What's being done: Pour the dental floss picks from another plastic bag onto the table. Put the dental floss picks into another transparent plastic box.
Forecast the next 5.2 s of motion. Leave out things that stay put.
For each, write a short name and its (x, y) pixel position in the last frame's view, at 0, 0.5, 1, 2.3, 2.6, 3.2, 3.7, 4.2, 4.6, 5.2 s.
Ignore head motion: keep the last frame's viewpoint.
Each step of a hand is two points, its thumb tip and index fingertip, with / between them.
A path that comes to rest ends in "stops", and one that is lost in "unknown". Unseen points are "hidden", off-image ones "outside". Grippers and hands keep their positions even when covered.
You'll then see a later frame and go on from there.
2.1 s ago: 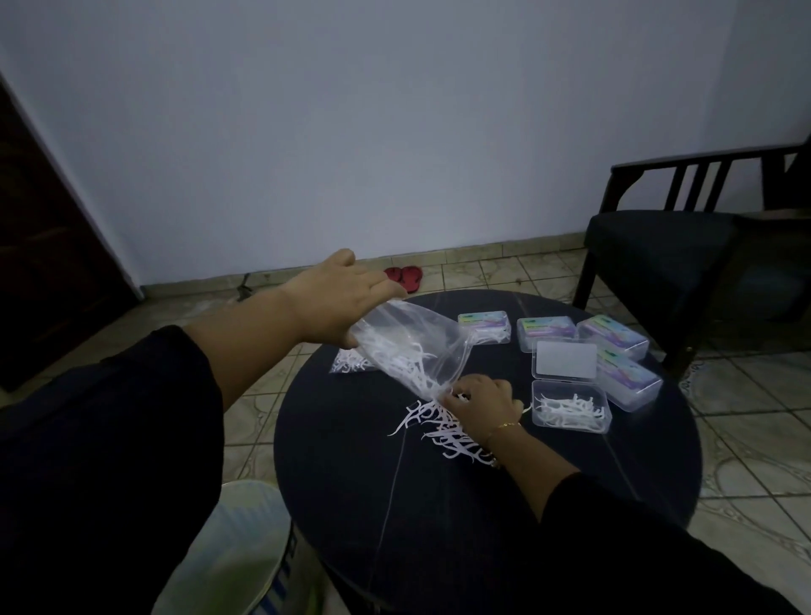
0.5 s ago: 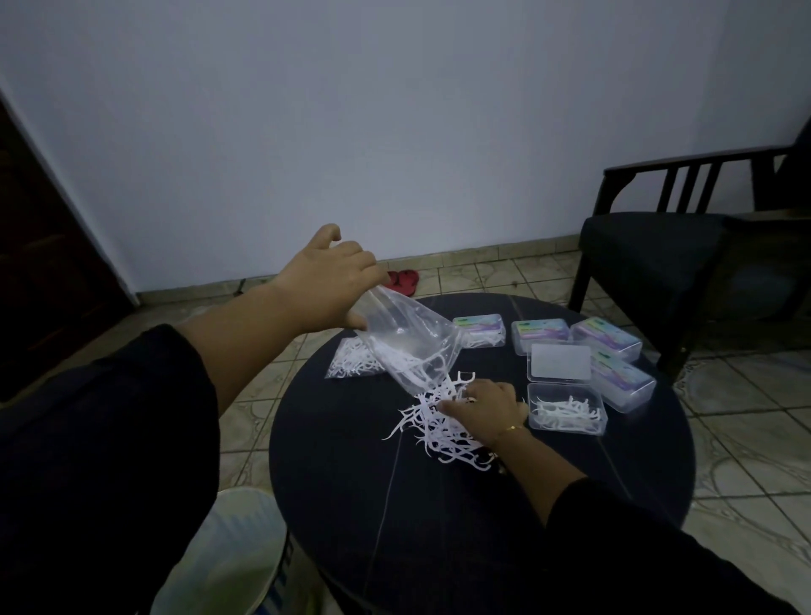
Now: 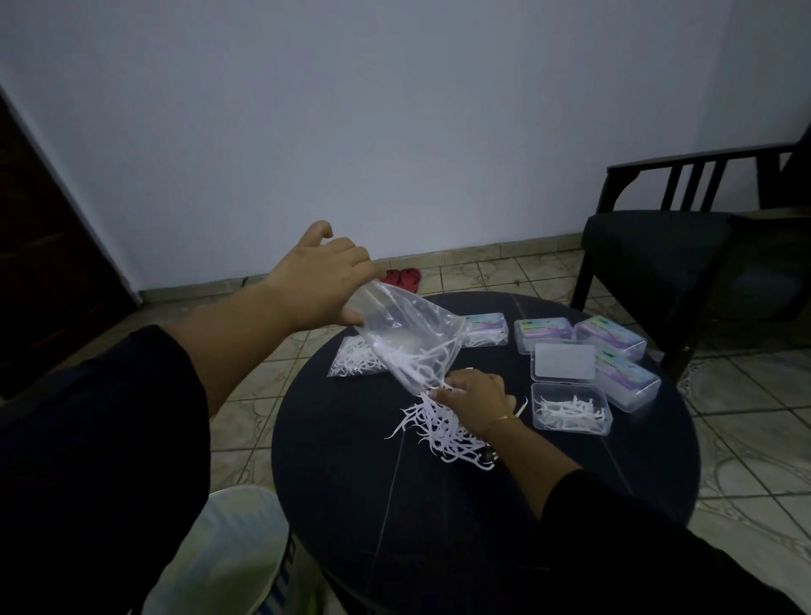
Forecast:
clear plastic bag: (408, 332) (408, 330) (402, 335) (371, 412) (369, 410) (350, 410) stops
pile of white floss picks: (442, 425) (443, 429) (445, 429) (425, 430) (415, 429) (459, 430) (467, 422) (463, 417) (474, 419) (507, 423)
left hand: (374, 319)/(383, 268) (373, 321)/(384, 269) (370, 325)/(381, 273) (352, 434)/(357, 379) (355, 446)/(355, 357) (462, 443)/(462, 411) (463, 426)/(460, 392) (463, 420)/(453, 408) (466, 421)/(457, 409) (472, 403)/(468, 388)
right hand: (428, 388)/(437, 393) (421, 386)/(430, 388) (420, 400)/(431, 373) (415, 409)/(428, 418) (433, 395)/(439, 397) (480, 430)/(473, 389) (488, 420)/(463, 387) (481, 414)/(464, 392) (485, 404)/(475, 396) (519, 366)/(512, 358)

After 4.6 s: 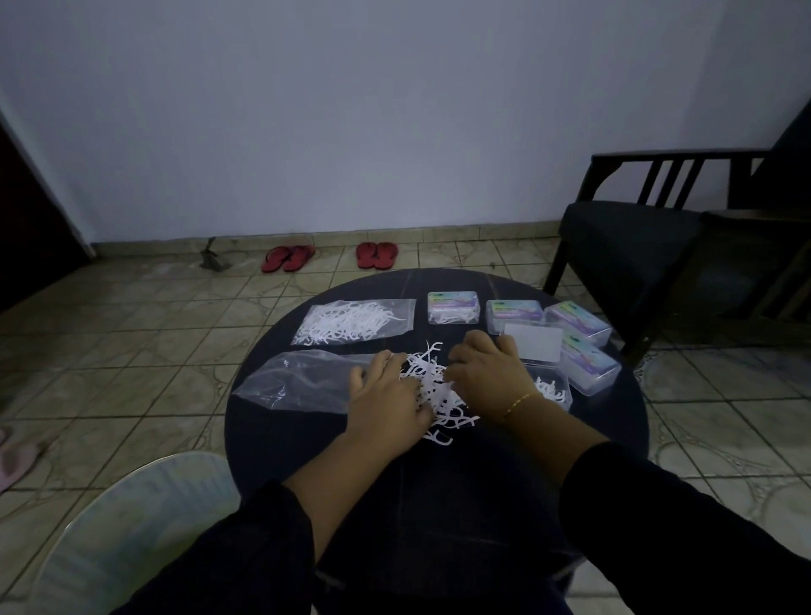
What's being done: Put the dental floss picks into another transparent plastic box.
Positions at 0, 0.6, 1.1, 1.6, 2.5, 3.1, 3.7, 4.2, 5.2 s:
pile of white floss picks: (436, 393) (470, 399) (502, 394) (502, 394) (502, 394) (493, 398) (450, 397) (454, 392) (449, 379)
white floss pick: hidden (473, 348) (530, 351) (524, 365) hidden hidden hidden hidden hidden
left hand: (430, 396)/(422, 384) (437, 379)/(435, 364) (457, 374)/(467, 346) (472, 389)/(469, 370) (504, 364)/(505, 365) (459, 390)/(465, 371) (453, 421)/(436, 397) (452, 410)/(438, 375) (511, 404)/(465, 396)
right hand: (451, 381)/(441, 372) (487, 344)/(481, 336) (548, 356)/(541, 346) (540, 373)/(529, 356) (542, 367)/(535, 350) (511, 372)/(506, 366) (443, 410)/(446, 377) (466, 379)/(460, 370) (552, 368)/(546, 352)

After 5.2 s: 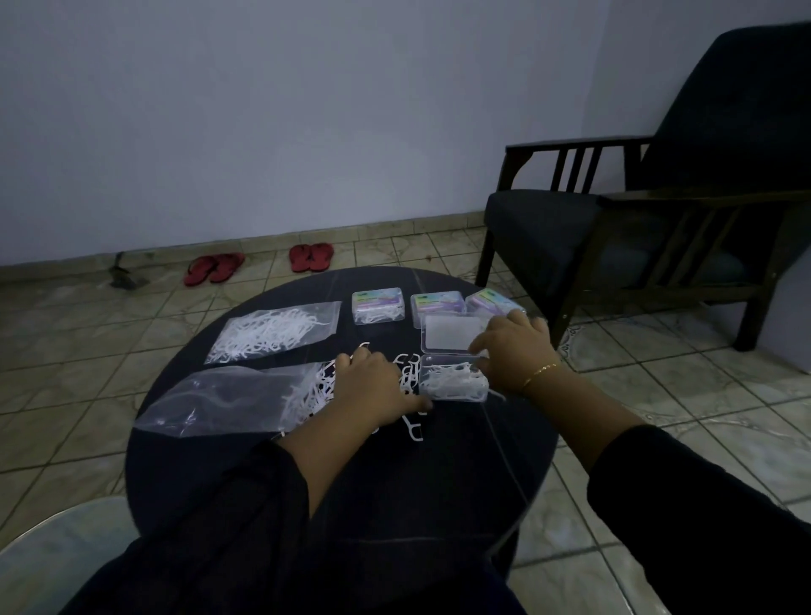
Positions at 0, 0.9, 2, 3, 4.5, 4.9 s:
pile of white floss picks: (355, 391) (355, 391) (355, 391) (355, 391) (364, 409) (354, 411)
white floss pick: hidden (530, 383) (452, 356) hidden hidden hidden
left hand: (435, 397)/(392, 395) (410, 382)/(391, 386) (408, 379)/(378, 374) (452, 353)/(445, 349) (370, 436)/(380, 377) (370, 419)/(354, 413)
right hand: (469, 357)/(464, 341) (540, 382)/(552, 378) (453, 346)/(459, 359) (477, 348)/(477, 349) (389, 421)/(419, 399) (424, 400)/(429, 395)

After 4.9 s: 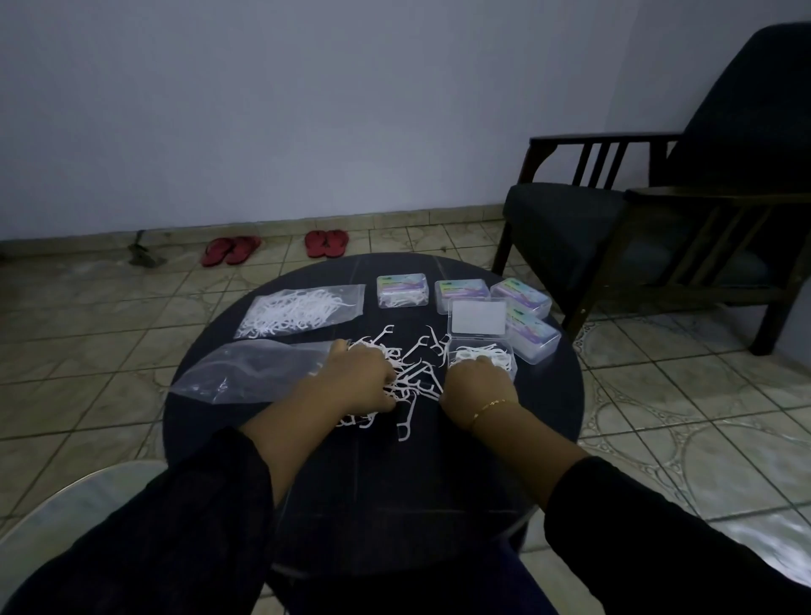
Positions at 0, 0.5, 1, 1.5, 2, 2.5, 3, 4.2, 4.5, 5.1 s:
pile of white floss picks: (400, 380) (410, 379) (422, 362) stops
white floss pick: hidden hidden hidden hidden hidden (431, 331) (446, 309) (472, 350) (478, 351) hidden
left hand: (397, 397)/(381, 391) (411, 382)/(406, 379) (414, 383)/(400, 386) (406, 382)/(398, 382) (417, 359)/(420, 365) (426, 342)/(430, 336) (444, 320)/(442, 296) (465, 356)/(468, 338) (470, 352)/(473, 327) (425, 379)/(401, 374)
right hand: (450, 382)/(454, 377) (451, 382)/(455, 375) (456, 406)/(477, 396) (465, 392)/(477, 388) (460, 409)/(478, 390) (477, 344)/(490, 346) (492, 330)/(492, 323) (490, 351)/(494, 341) (495, 349)/(487, 339) (441, 380)/(447, 366)

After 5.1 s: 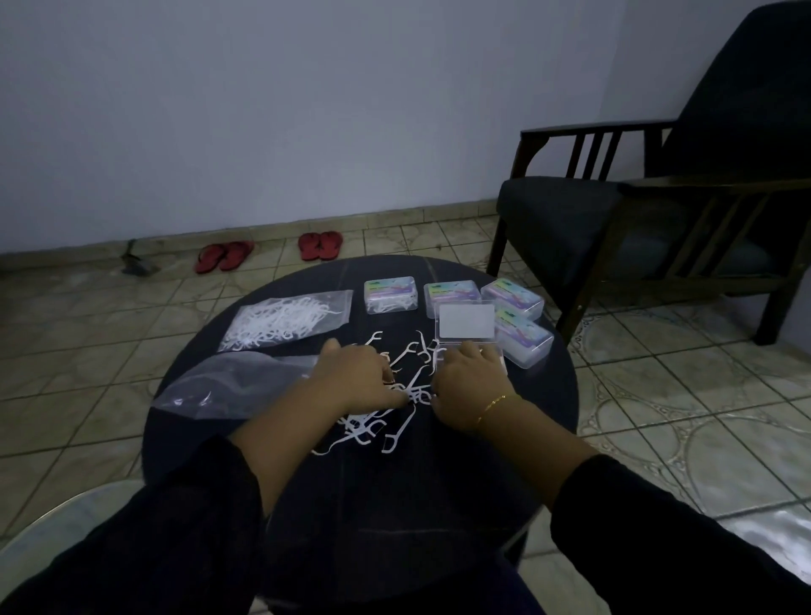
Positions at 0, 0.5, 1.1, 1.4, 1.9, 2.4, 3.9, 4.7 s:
pile of white floss picks: (383, 406) (383, 406) (383, 406) (383, 406) (383, 406) (383, 406) (363, 390) (344, 397)
left hand: (412, 389)/(389, 383) (400, 402)/(388, 401) (412, 364)/(403, 373) (426, 341)/(420, 345) (472, 343)/(466, 338) (453, 353)/(460, 346) (379, 442)/(381, 395) (383, 405)/(393, 377)
right hand: (429, 390)/(436, 374) (441, 396)/(443, 380) (459, 364)/(467, 362) (469, 337)/(468, 338) (503, 342)/(502, 329) (493, 331)/(492, 333) (378, 428)/(382, 371) (393, 404)/(405, 392)

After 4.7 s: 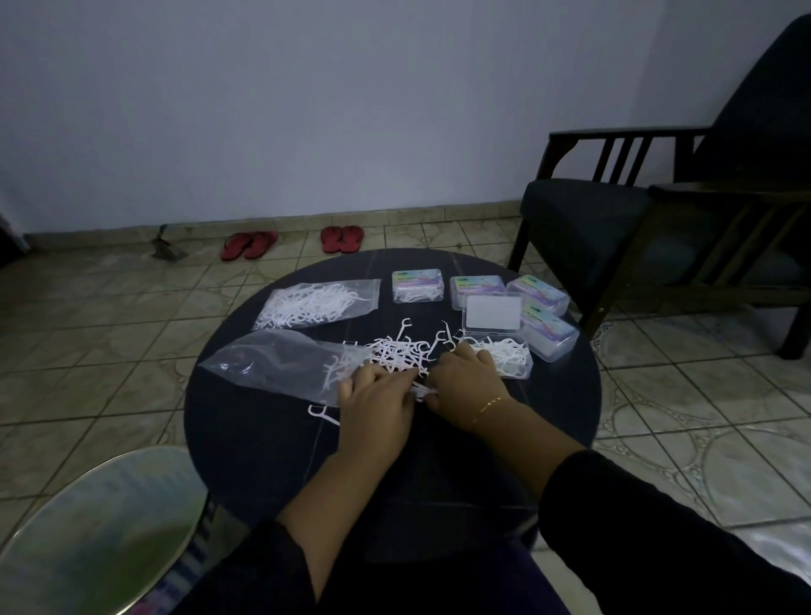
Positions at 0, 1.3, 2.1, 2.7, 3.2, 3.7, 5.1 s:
pile of white floss picks: (398, 360) (453, 336) stops
white floss pick: hidden (429, 345) (453, 316) (486, 335) hidden hidden hidden
left hand: (411, 387)/(421, 361) (424, 337)/(430, 325) (433, 309)/(436, 312) (468, 330)/(465, 323) (466, 331)/(468, 319) (463, 342)/(474, 322) (473, 365)/(463, 329)
right hand: (419, 387)/(430, 378) (488, 322)/(482, 325) (505, 327)/(496, 323) (515, 342)/(508, 330) (503, 331)/(492, 312) (518, 336)/(496, 327) (528, 334)/(535, 297)

